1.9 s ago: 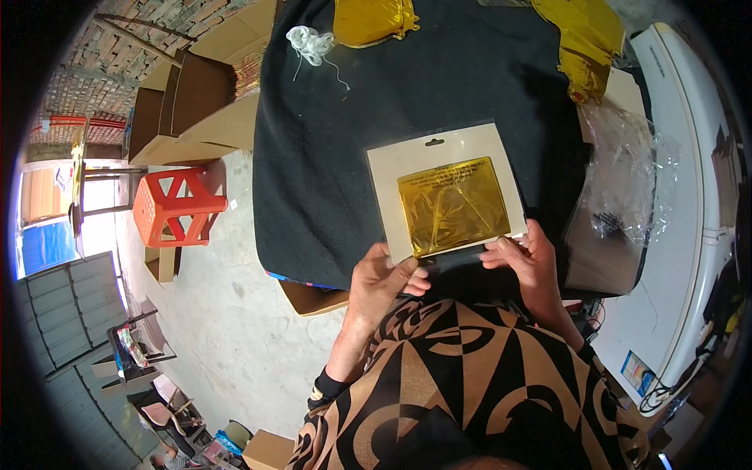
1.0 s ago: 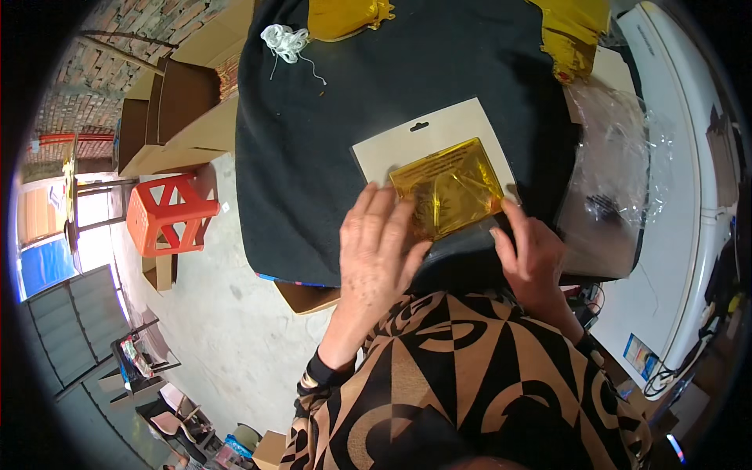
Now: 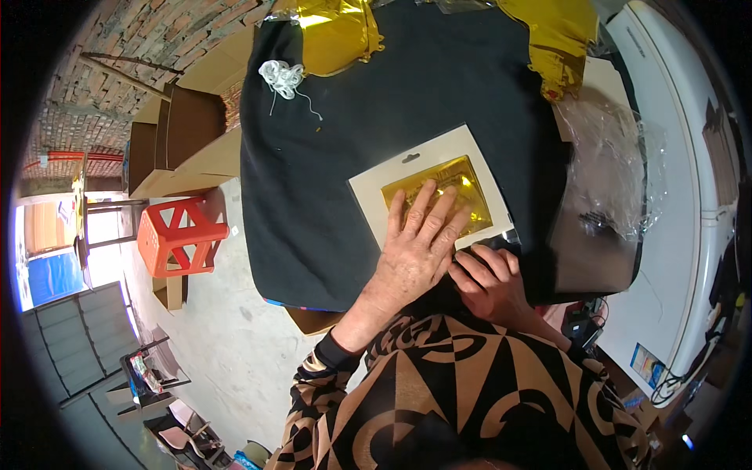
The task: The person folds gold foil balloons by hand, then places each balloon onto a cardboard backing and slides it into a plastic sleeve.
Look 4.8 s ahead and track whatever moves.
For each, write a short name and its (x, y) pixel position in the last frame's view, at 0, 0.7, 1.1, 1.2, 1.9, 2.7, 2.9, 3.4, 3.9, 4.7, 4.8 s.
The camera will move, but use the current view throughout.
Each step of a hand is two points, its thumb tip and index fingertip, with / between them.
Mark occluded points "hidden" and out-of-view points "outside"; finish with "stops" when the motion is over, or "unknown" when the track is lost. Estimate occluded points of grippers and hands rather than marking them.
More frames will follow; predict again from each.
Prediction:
left hand: (448, 243)/(466, 208) (455, 227)/(466, 196) (462, 230)/(462, 188) (464, 232)/(462, 187) (465, 231)/(460, 185) (471, 244)/(459, 180) (473, 252)/(462, 185) (470, 246)/(463, 189) (459, 234)/(469, 195) (428, 203)/(438, 164) (428, 200)/(436, 161)
right hand: (459, 281)/(452, 266) (461, 282)/(451, 267) (461, 284)/(452, 264) (460, 281)/(454, 263) (459, 247)/(469, 194) (486, 265)/(489, 237) (483, 266)/(487, 237) (482, 267)/(480, 238) stops

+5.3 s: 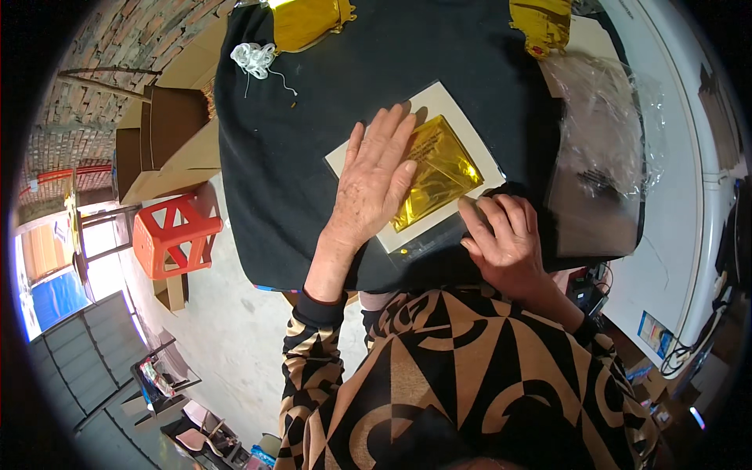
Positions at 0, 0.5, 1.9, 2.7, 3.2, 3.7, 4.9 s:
crumpled clear plastic bag: (604, 120) (604, 120) (604, 120) (604, 120) (604, 120) (604, 120) (610, 105)
left hand: (413, 161)/(410, 118) (344, 133)/(364, 99) (376, 145)/(391, 117) (398, 152)/(406, 126) (407, 155)/(410, 130) (450, 172)/(449, 129) (452, 178)/(450, 133)
right hand: (470, 241)/(464, 205) (456, 251)/(454, 209) (438, 251)/(433, 211) (421, 257)/(420, 215) (421, 258)/(417, 220) (444, 262)/(436, 224) (638, 133)/(638, 121)

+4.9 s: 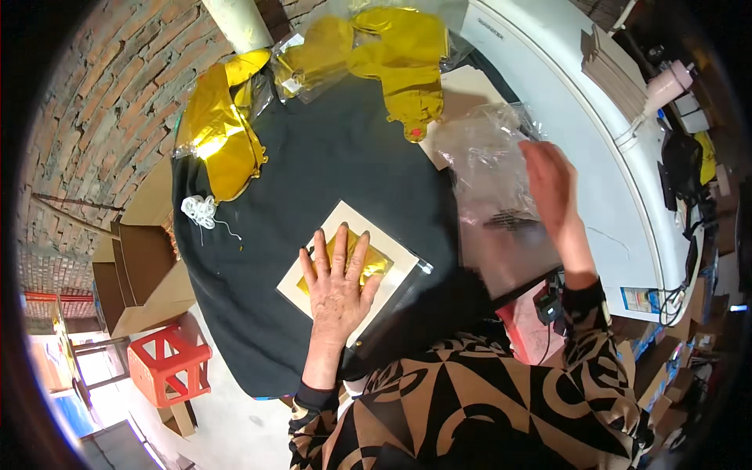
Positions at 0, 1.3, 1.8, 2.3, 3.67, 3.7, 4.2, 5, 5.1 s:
thin clear plastic straw: hidden hidden (406, 272) (403, 276) (398, 262) stops
right hand: (525, 156)/(520, 146) (511, 215)/(505, 205) (412, 276)/(412, 269) (416, 277)/(415, 278) (425, 272)/(423, 260) (429, 275)/(428, 264) (425, 283)/(432, 285) (423, 281)/(425, 274) (424, 280)/(425, 274)

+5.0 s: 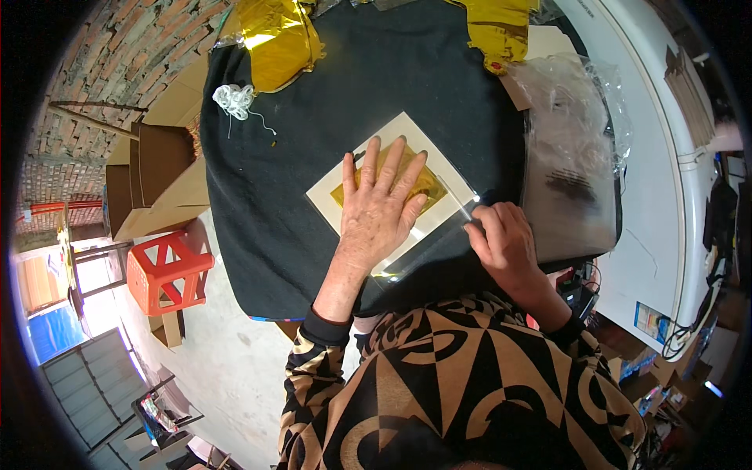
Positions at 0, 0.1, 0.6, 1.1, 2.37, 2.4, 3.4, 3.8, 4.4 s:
thin clear plastic straw: (448, 194) (448, 194) (443, 186) (441, 182) (440, 186) (440, 188) (436, 181) (442, 192) (442, 192)
right hand: (473, 223)/(478, 216) (474, 223)/(478, 217) (467, 209)/(470, 206) (468, 208)/(466, 202) (459, 227)/(452, 198) (455, 230)/(450, 197) (436, 253)/(436, 198) (458, 279)/(469, 224) (493, 258)/(480, 243)

